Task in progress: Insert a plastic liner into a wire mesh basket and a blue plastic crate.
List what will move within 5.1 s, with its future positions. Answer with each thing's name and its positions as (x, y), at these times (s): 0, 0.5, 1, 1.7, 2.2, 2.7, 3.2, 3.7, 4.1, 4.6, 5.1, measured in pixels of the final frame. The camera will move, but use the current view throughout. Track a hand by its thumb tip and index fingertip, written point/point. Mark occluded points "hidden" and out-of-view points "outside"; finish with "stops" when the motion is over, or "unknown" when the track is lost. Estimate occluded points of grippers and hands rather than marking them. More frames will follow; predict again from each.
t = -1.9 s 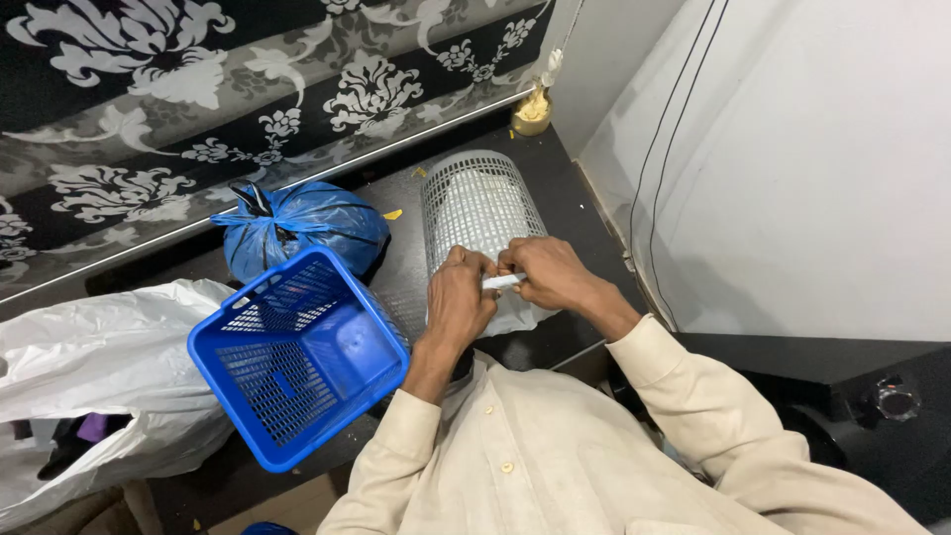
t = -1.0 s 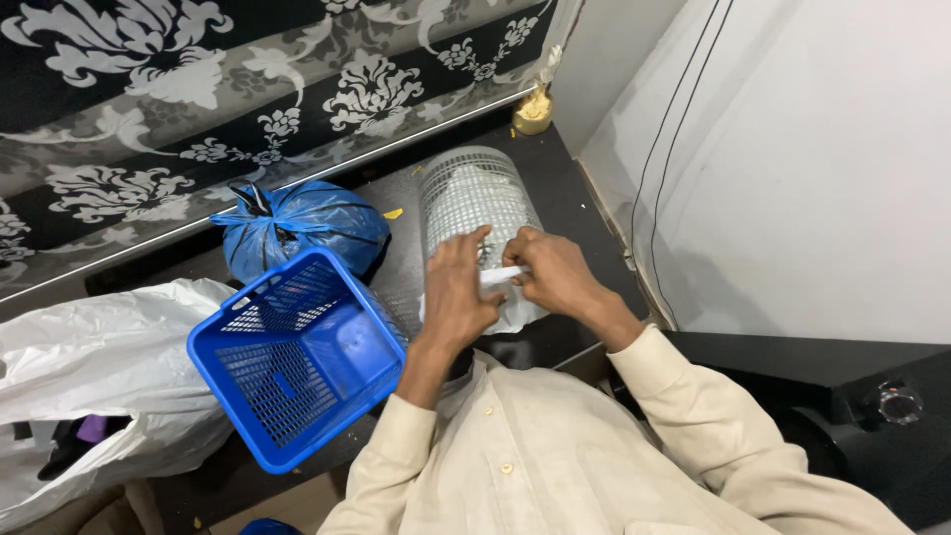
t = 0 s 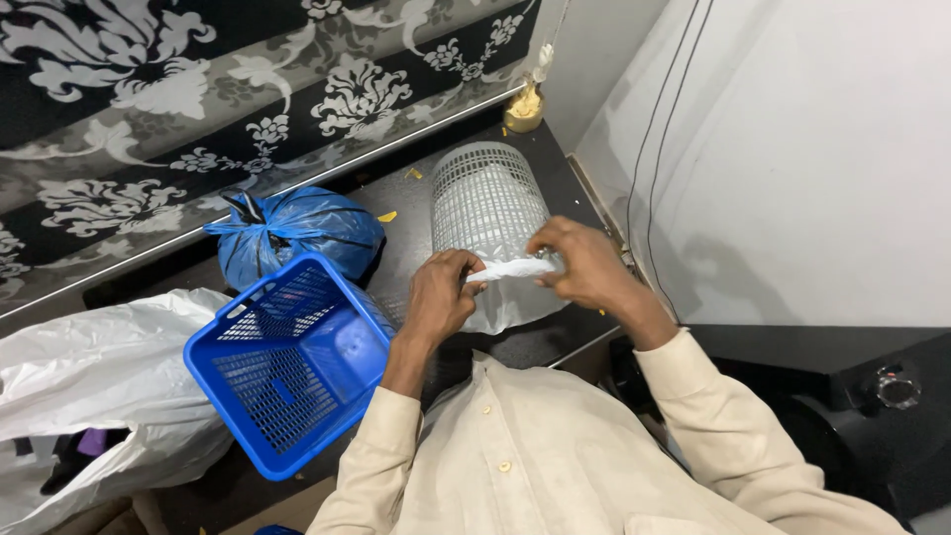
grey mesh waste basket: (492, 220) (481, 219) (479, 215) (485, 214) (488, 214) (470, 212) (466, 217) (462, 214) (465, 218) (464, 216) (472, 219)
white plastic bin liner: (510, 284) (497, 288) (496, 291) (491, 280) (499, 280) (490, 281) (489, 286) stops
left hand: (483, 286)/(477, 272) (486, 287)/(483, 268) (476, 293)/(481, 275) (450, 281)/(445, 265) (469, 286)/(465, 275) (482, 286)/(469, 260) (475, 288)/(473, 276) (474, 289)/(470, 277) (473, 294)/(473, 284) (478, 293)/(471, 277) (448, 294)/(443, 278)
right hand: (538, 282)/(532, 251) (522, 280)/(515, 270) (502, 284)/(497, 270) (527, 281)/(526, 264) (539, 285)/(540, 267) (511, 276)/(501, 258) (506, 281)/(496, 262) (505, 279)/(503, 270) (505, 288)/(508, 278) (502, 291)/(506, 276) (517, 292)/(524, 277)

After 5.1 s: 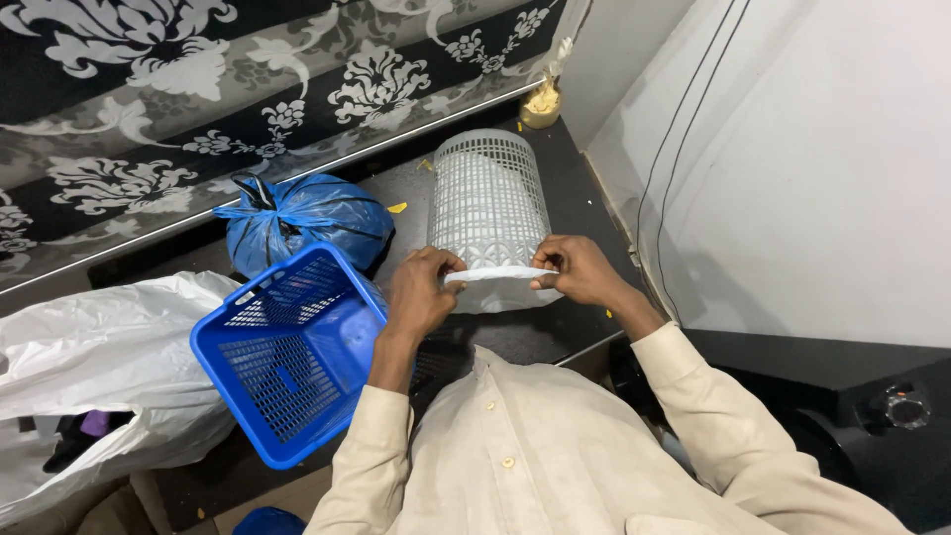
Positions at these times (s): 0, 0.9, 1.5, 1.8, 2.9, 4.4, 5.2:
grey mesh waste basket: (490, 211) (492, 207) (497, 227) (511, 264) (479, 236) stops
white plastic bin liner: (499, 282) (495, 277) (498, 257) (511, 267) (511, 291) (503, 294) (508, 300)
left hand: (462, 285)/(458, 269) (472, 287)/(456, 243) (439, 256)/(410, 234) (436, 251)/(424, 249) (501, 291)/(491, 276) (473, 298)/(467, 285) (494, 301)/(488, 273)
right hand: (532, 288)/(539, 273) (528, 285)/(536, 267) (575, 255)/(575, 244) (584, 231)/(590, 229) (537, 268)/(530, 253) (544, 290)/(543, 260) (526, 301)/(533, 277)

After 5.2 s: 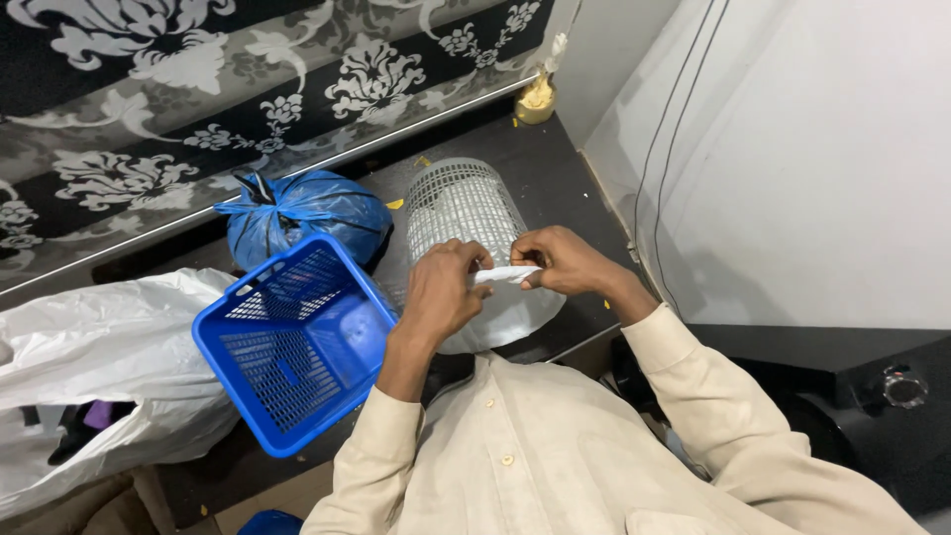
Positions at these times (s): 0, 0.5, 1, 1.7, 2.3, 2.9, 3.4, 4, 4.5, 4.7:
grey mesh waste basket: (471, 230) (467, 229) (479, 229) (529, 269) (531, 276) (524, 281) (510, 279) (507, 257) (474, 190) (471, 189)
white plastic bin liner: (505, 293) (503, 289) (504, 281) (534, 279) (550, 286) (544, 279) (544, 275) (512, 262) (475, 187) (469, 185)
left hand: (491, 293)/(485, 266) (479, 287)/(476, 277) (469, 262)/(463, 253) (463, 263)/(465, 262) (476, 277)/(478, 276) (468, 286)/(470, 285) (468, 291)/(467, 288) (460, 273)/(464, 272) (414, 234)/(419, 226) (414, 240)/(418, 233)
right hand: (523, 293)/(530, 270) (528, 293)/(528, 259) (526, 247)/(526, 231) (491, 235)/(483, 229) (501, 277)/(498, 266) (499, 321)/(516, 318) (494, 310)/(502, 333) (510, 241)/(503, 240) (576, 219)/(581, 210) (552, 221)/(560, 197)

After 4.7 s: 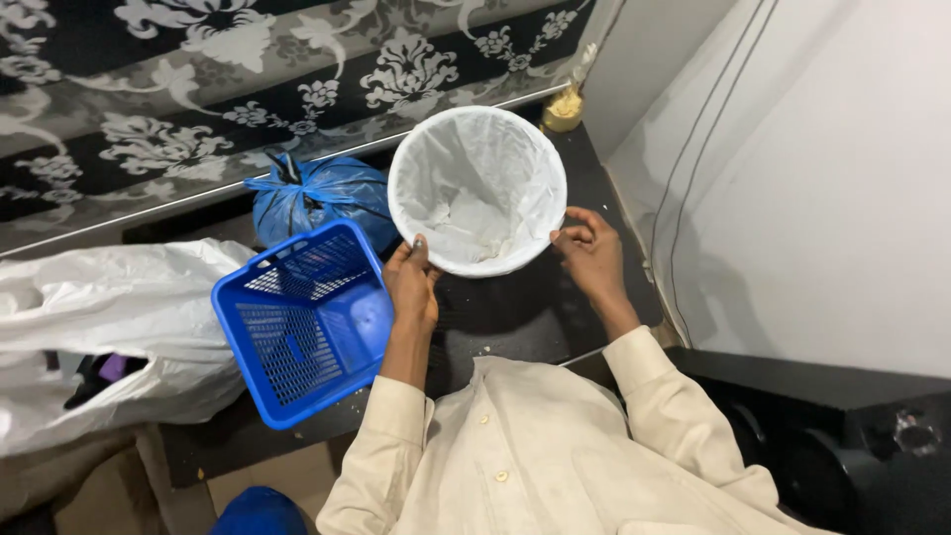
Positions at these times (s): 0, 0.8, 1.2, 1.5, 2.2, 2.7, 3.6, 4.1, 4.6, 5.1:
white plastic bin liner: (477, 192) (466, 168) stops
yellow plastic bag: (565, 106) (565, 106) (565, 106) (565, 106) (550, 124) (539, 136) (568, 104) (607, 123) (458, 223) (381, 274)
left hand: (420, 238)/(426, 232) (513, 305)/(516, 302) (498, 239)/(504, 233) (489, 208)/(495, 203) (488, 189)/(491, 184) (490, 195)/(492, 190) (479, 197)/(481, 189) (497, 198)/(498, 188) (449, 255)/(431, 220) (356, 340)/(348, 284)
right hand: (553, 234)/(564, 213) (572, 216)/(565, 219) (568, 185)/(562, 189) (574, 151)/(569, 151) (555, 113)/(568, 101) (557, 103)/(559, 101) (585, 109)/(582, 115) (662, 105)/(644, 107) (522, 189)/(506, 201) (382, 306)/(379, 294)

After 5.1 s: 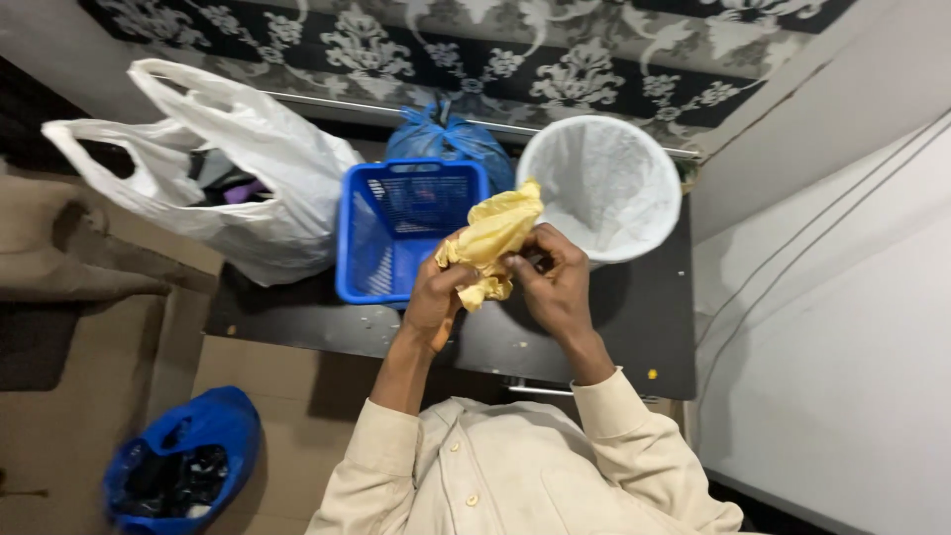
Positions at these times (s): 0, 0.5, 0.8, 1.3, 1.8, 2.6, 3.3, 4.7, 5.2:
yellow plastic bag: (492, 241) (406, 254) (375, 246) (354, 258) (391, 251) (394, 235) (403, 240) (411, 238) (461, 221)
left hand: (473, 273)/(483, 229) (385, 279)/(409, 261) (352, 267)/(379, 255) (365, 287)/(350, 233) (377, 236)/(375, 225) (367, 230)/(374, 217) (394, 253)/(406, 232) (331, 188)/(351, 178) (371, 178)/(370, 186)
right hand: (506, 257)/(508, 248) (444, 262)/(445, 262) (414, 285)/(424, 279) (398, 287)/(411, 268) (449, 261)/(451, 253) (433, 259)/(442, 239) (456, 249)/(467, 237) (455, 237)/(468, 222) (595, 167)/(582, 157)

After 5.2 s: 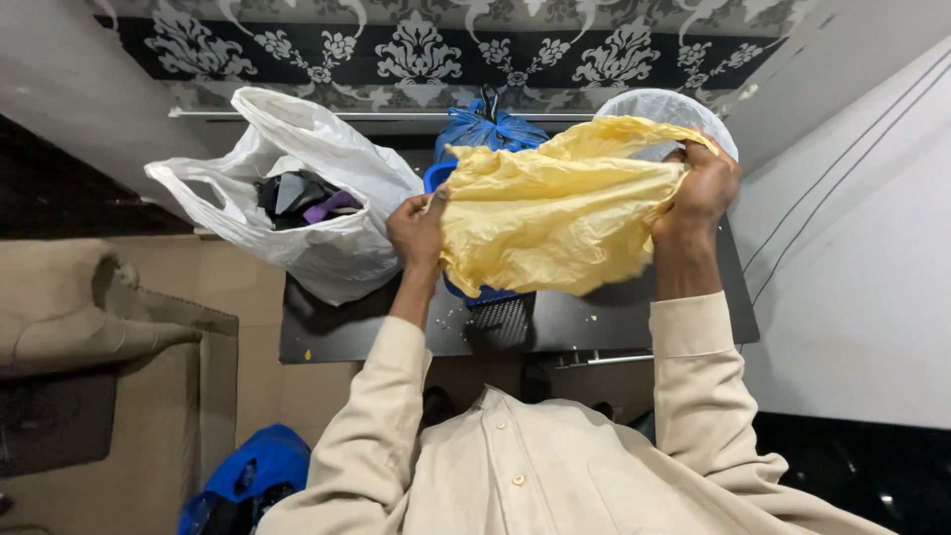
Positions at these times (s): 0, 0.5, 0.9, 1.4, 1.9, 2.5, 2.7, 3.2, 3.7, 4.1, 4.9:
yellow plastic bag: (557, 213) (535, 211) (511, 194) (508, 212) (497, 214) (483, 233) (494, 232) (526, 242) (529, 240) (503, 270) (491, 231)
left hand: (443, 191)/(438, 199) (499, 222)/(487, 207) (495, 236)/(487, 232) (470, 188)/(476, 199) (439, 195)/(447, 182) (506, 216)/(499, 221) (513, 227)/(507, 219) (535, 269)/(529, 252) (514, 290)/(513, 271) (518, 279)/(514, 270) (467, 274)/(460, 210)
right hand: (692, 140)/(682, 133) (549, 176)/(552, 163) (497, 178)/(481, 189) (562, 141)/(553, 149) (505, 238)/(492, 235) (519, 205)/(510, 198) (543, 178)/(533, 170) (595, 196)/(595, 165) (607, 188)/(617, 149) (575, 162)/(570, 142) (477, 270)/(473, 264)

